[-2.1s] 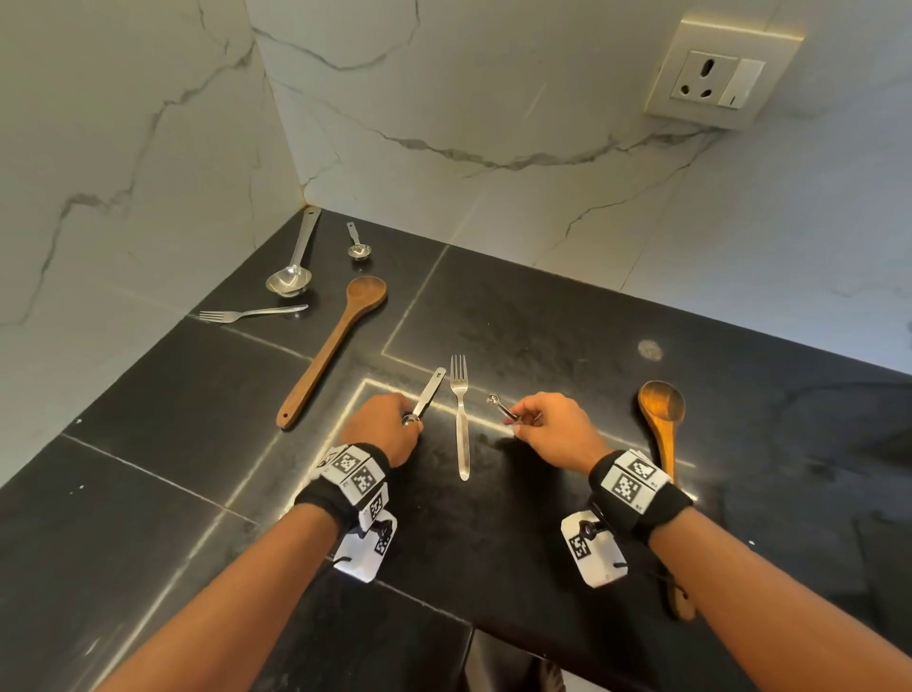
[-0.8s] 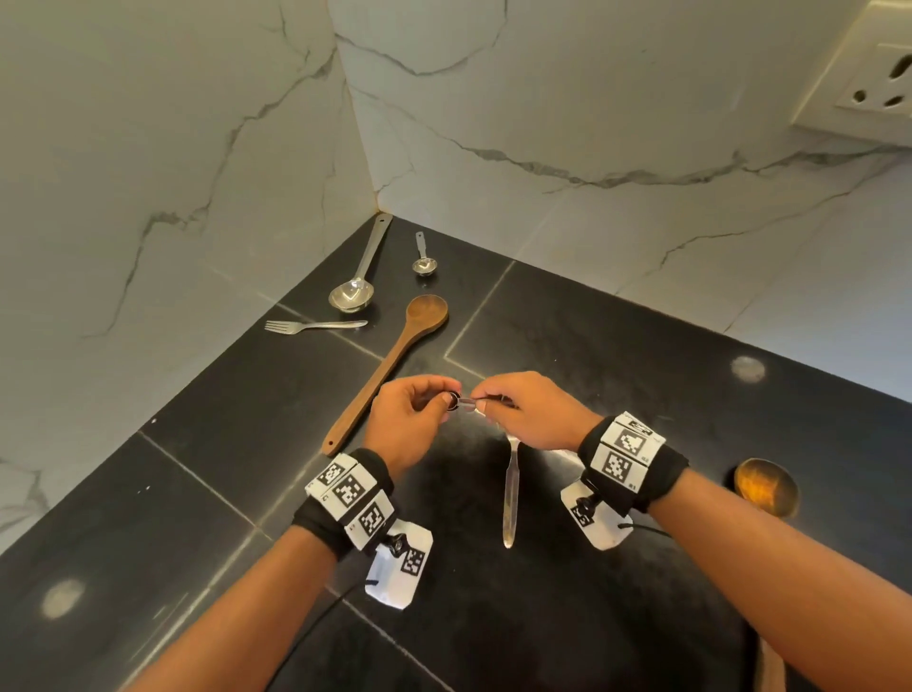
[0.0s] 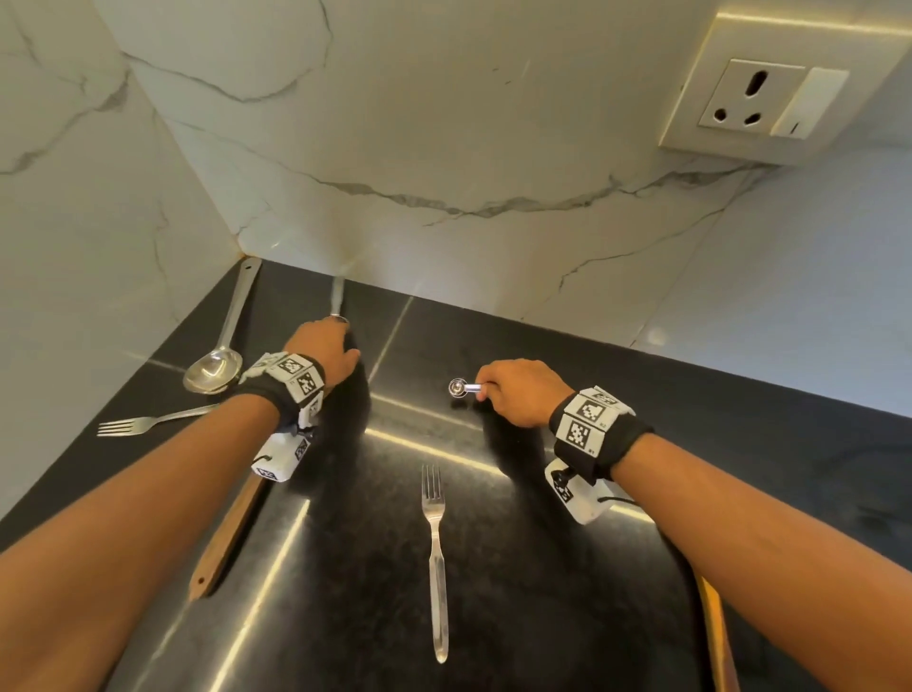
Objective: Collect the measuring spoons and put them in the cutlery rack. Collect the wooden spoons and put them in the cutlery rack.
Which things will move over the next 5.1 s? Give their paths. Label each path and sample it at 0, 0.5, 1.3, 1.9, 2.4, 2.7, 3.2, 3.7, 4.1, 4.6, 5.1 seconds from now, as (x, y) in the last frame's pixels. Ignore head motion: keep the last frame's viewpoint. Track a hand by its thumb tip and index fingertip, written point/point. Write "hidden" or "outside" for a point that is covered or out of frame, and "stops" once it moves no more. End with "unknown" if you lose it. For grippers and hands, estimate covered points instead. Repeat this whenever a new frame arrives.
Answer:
tiny steel measuring spoon: (467, 388) (468, 419) (400, 432) (523, 505) outside hidden outside hidden hidden hidden hidden
small steel measuring spoon: (466, 388) (467, 419) (398, 434) (521, 505) outside hidden outside hidden hidden hidden hidden
larger steel measuring spoon: (338, 304) (409, 434) (389, 439) (518, 525) outside hidden outside outside outside outside hidden
left hand: (353, 351)/(340, 338) (372, 453)/(374, 436) (401, 458)/(393, 418) (535, 545)/(530, 478) outside outside outside outside outside outside (351, 601)/(341, 554)
right hand: (487, 387)/(480, 402) (487, 418)/(484, 432) (412, 425)/(409, 439) (542, 503)/(550, 516) outside unknown

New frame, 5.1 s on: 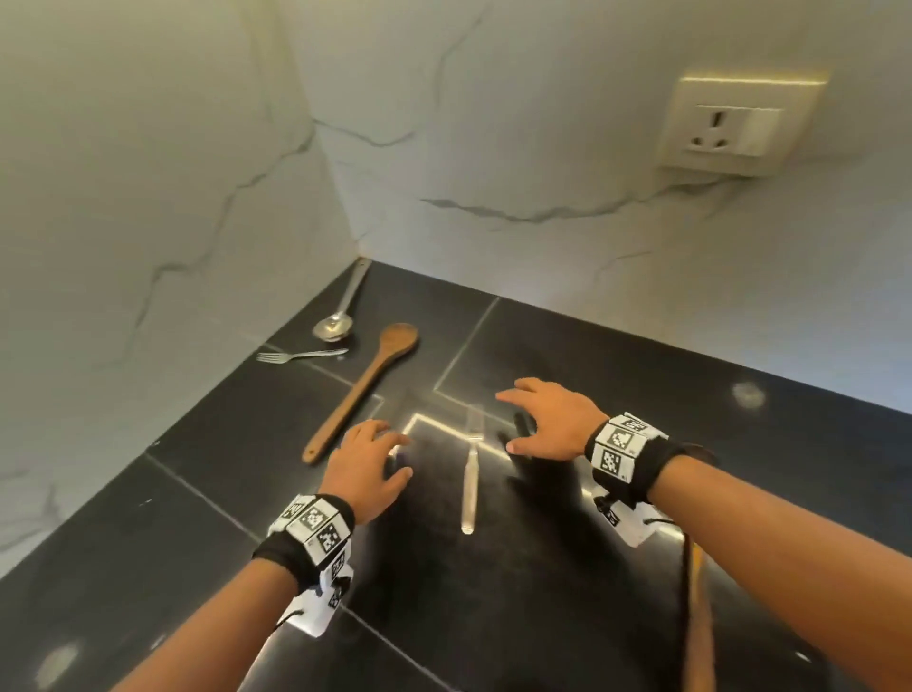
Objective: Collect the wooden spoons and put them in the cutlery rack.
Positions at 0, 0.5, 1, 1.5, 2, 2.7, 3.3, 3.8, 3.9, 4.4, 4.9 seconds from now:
brown wooden spoon: (362, 387) (362, 387) (362, 387) (362, 387) (362, 387) (362, 387) (395, 418) (563, 435) (597, 450) (911, 594) outside
orange-stained wooden spoon: (695, 585) (695, 585) (695, 585) (695, 585) (695, 585) (692, 580) (592, 492) (648, 447) (676, 461) outside outside
large steel soup spoon: (345, 304) (345, 304) (343, 295) (346, 295) (336, 344) (338, 353) (337, 362) stops
left hand: (409, 474)/(406, 447) (341, 359)/(329, 335) (347, 332)/(331, 321) (355, 333)/(334, 333) (336, 400)/(315, 372) (346, 407)/(340, 377) (389, 451)/(393, 413) (582, 484)/(564, 439) (609, 498)/(590, 451) (911, 682)/(908, 582) outside
right hand: (509, 447)/(498, 395) (483, 402)/(480, 363) (497, 396)/(478, 363) (499, 397)/(477, 361) (510, 410)/(501, 378) (648, 499)/(683, 450) (578, 483)/(604, 419) (634, 451)/(635, 418) (657, 461)/(655, 429) outside outside

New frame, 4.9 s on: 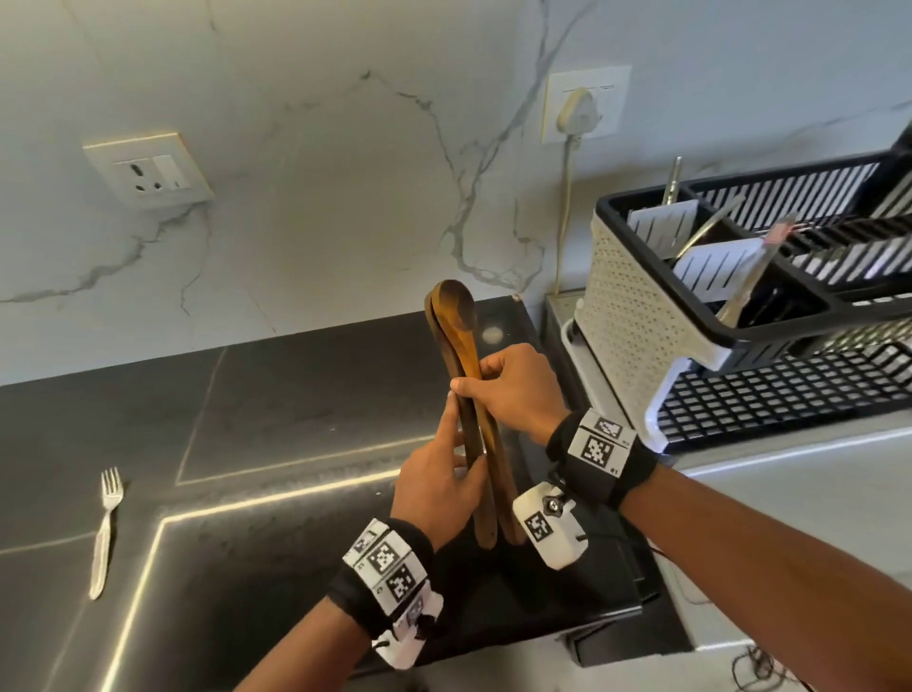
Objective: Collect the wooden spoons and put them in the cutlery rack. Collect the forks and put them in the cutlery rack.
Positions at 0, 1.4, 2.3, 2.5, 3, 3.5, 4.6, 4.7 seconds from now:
brown wooden spoon: (465, 411) (868, 146) (788, 224) (786, 221) hidden hidden hidden hidden
orange-stained wooden spoon: (483, 407) (861, 141) (783, 220) (784, 217) hidden hidden hidden hidden
large steel fork: (104, 532) (104, 532) (104, 532) (104, 532) (104, 532) (104, 532) (117, 514) (115, 512)
left hand: (485, 455)/(456, 384) (648, 235)/(611, 211) (645, 240)/(616, 215) (648, 238)/(616, 224) (377, 394)/(375, 381) (72, 603)/(60, 576) outside outside
right hand: (451, 377)/(464, 393) (856, 155)/(857, 152) (765, 221)/(745, 217) (748, 180)/(735, 178) (484, 276)/(476, 275) (205, 494)/(201, 482) (93, 489)/(101, 476) (91, 487)/(98, 475)

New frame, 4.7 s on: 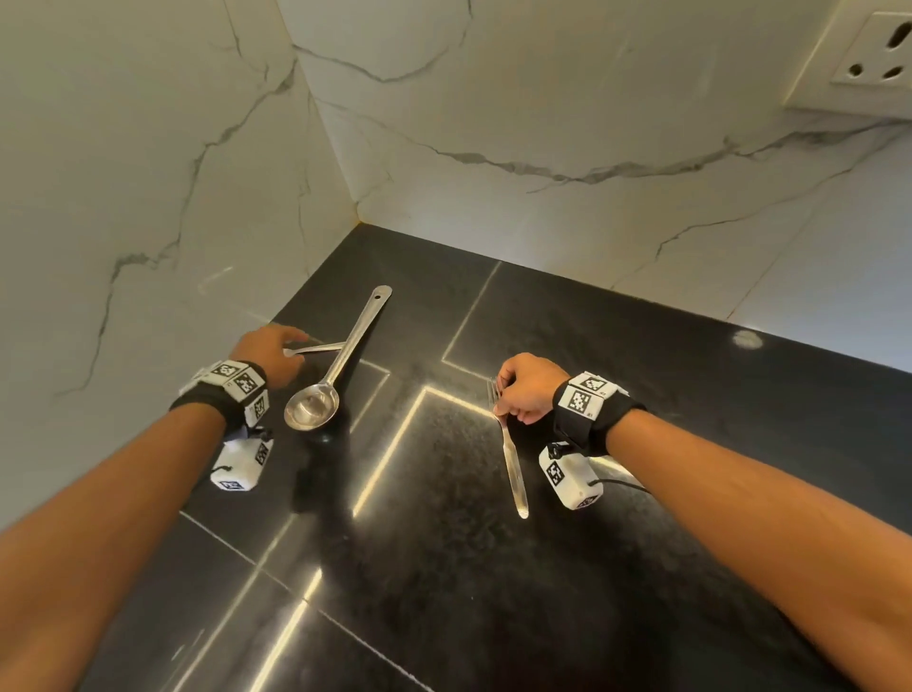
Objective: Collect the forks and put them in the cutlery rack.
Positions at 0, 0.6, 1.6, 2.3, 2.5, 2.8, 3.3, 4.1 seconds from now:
large steel fork: (509, 448) (505, 453) (441, 478) (422, 483) (423, 446) (458, 429) (498, 420) (675, 497)
small steel fork: (311, 350) (277, 398) (198, 501) (354, 492) (389, 471) (441, 444) (487, 434) (688, 524)
large steel soup spoon: (341, 361) (341, 361) (341, 361) (341, 361) (341, 361) (338, 363) (448, 402) (598, 521)
left hand: (298, 359)/(306, 340) (269, 403)/(266, 399) (159, 466)/(176, 463) (358, 471)/(375, 471) (373, 440)/(380, 447) (303, 410)/(270, 414) (346, 438)/(353, 409) (517, 485)/(491, 464)
right hand: (500, 411)/(504, 399) (493, 421)/(496, 400) (391, 451)/(380, 458) (373, 464)/(356, 460) (406, 448)/(394, 445) (452, 434)/(440, 435) (493, 427)/(479, 421) (672, 501)/(652, 486)

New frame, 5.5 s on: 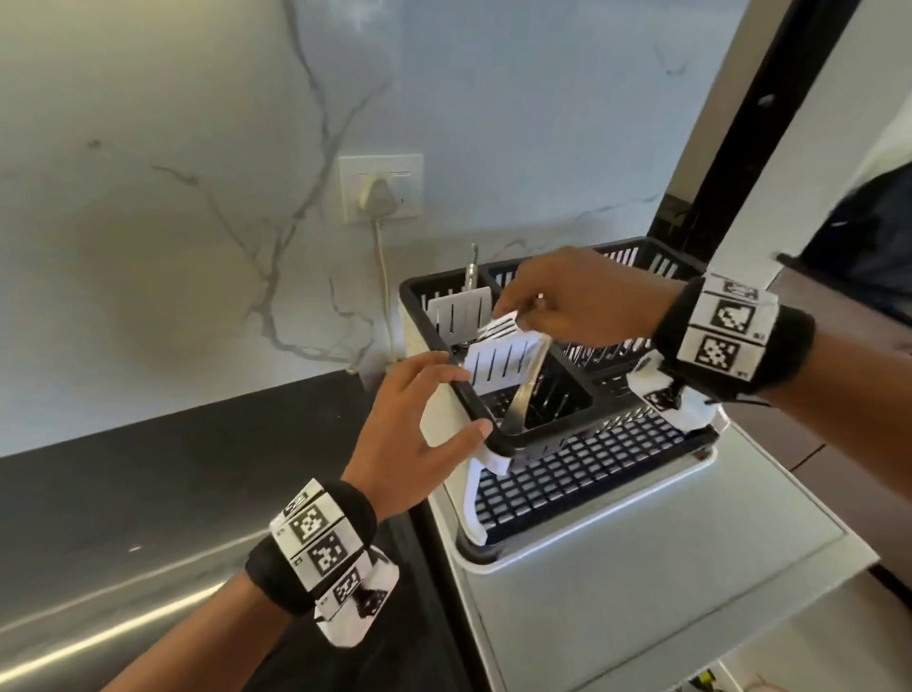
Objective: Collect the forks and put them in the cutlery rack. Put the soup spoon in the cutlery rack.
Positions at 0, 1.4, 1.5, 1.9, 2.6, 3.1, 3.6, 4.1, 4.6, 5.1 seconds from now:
large steel fork: (513, 322) (557, 401) stops
large steel soup spoon: hidden hidden hidden outside outside outside (266, 340) (651, 246) (586, 280) (576, 292)
left hand: (480, 425)/(471, 379) (489, 426)/(477, 381) (460, 443)/(450, 390) (96, 648)/(112, 607) outside outside (289, 518)/(296, 476) (450, 353)/(409, 332) (458, 353)/(429, 332) (453, 352)/(430, 338)
right hand: (514, 316)/(491, 315) (527, 341)/(474, 353) (487, 332)/(438, 345) (130, 541)/(110, 523) outside outside/(20, 595) (357, 348)/(389, 319) (688, 247)/(687, 240) (602, 279)/(589, 277) (587, 288)/(568, 277)

